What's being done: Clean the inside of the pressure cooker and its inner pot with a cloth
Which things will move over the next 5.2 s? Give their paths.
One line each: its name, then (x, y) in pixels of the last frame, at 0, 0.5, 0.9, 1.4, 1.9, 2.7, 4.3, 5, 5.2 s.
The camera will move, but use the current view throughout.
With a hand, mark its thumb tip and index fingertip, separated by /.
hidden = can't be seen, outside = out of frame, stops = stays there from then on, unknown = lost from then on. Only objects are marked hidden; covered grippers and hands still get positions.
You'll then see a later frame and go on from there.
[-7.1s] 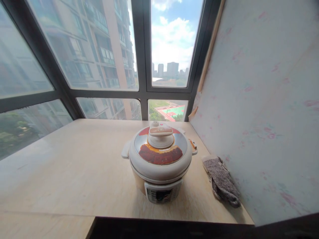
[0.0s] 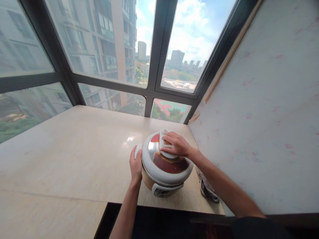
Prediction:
white and gold pressure cooker body: (162, 183) (163, 185) (162, 185) (163, 185) (165, 184) (165, 184) hidden (165, 172) (164, 174)
round white and red-brown cooker lid: (167, 156) (164, 157) (163, 157) (163, 156) (164, 156) (165, 157) (186, 121) (179, 129) (180, 134)
right hand: (160, 149)/(163, 144) (159, 145)/(165, 143) (160, 142)/(164, 141) (161, 143)/(164, 142) (161, 146)/(163, 143) (161, 146)/(163, 143) (186, 108)/(189, 116) (181, 120)/(181, 121) (180, 124)/(182, 124)

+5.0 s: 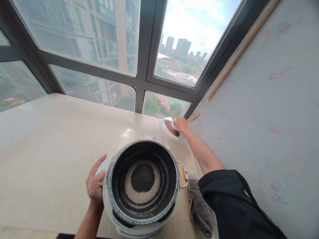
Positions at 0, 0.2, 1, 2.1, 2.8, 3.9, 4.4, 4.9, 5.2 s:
white and gold pressure cooker body: (142, 196) (142, 196) hidden (137, 202) (96, 191) stops
round white and red-brown cooker lid: (173, 130) (174, 136) (175, 140) stops
black inner pot: (144, 182) (144, 182) (144, 182) (138, 182) (96, 166) (67, 183) (195, 219) (183, 208) (174, 203)
right hand: (176, 120)/(177, 121) (175, 124)/(177, 124) (175, 131)/(177, 130) (184, 161)/(177, 161) (144, 150)/(140, 148) (129, 162)/(128, 145) (222, 200)/(231, 167) unknown

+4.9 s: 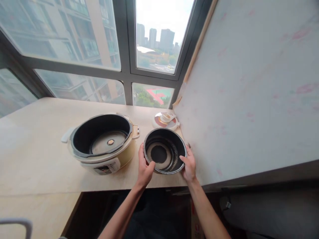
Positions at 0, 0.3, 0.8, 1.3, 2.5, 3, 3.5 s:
black inner pot: (165, 151) (159, 155) (159, 155) (160, 155) (163, 149) (165, 155) (167, 158)
gray-brown and white cloth: (185, 158) (185, 158) (185, 158) (185, 154) (159, 168) (167, 164) (150, 147)
left hand: (154, 161)/(143, 143) (151, 164)/(140, 148) (149, 164)/(139, 150) (146, 162)/(139, 152) (137, 158)/(141, 151) (145, 156)/(142, 146) (145, 156)/(145, 149)

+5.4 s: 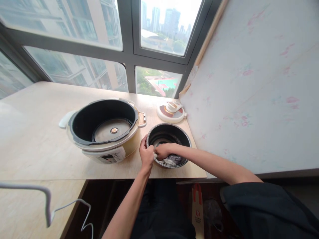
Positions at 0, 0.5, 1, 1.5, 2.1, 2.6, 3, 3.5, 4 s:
gray-brown and white cloth: (171, 159) (172, 140) (172, 158) (179, 152) (188, 146) (172, 158) (165, 138) (177, 150) (185, 177)
left hand: (152, 147)/(149, 134) (152, 147)/(148, 135) (151, 146)/(145, 136) (151, 143)/(149, 136) (150, 145)/(148, 136) (151, 145)/(149, 136) (151, 145)/(149, 136) (152, 144)/(152, 135) (156, 162)/(155, 147)
right hand: (159, 160)/(157, 156) (165, 139)/(163, 139) (160, 157)/(158, 156) unknown

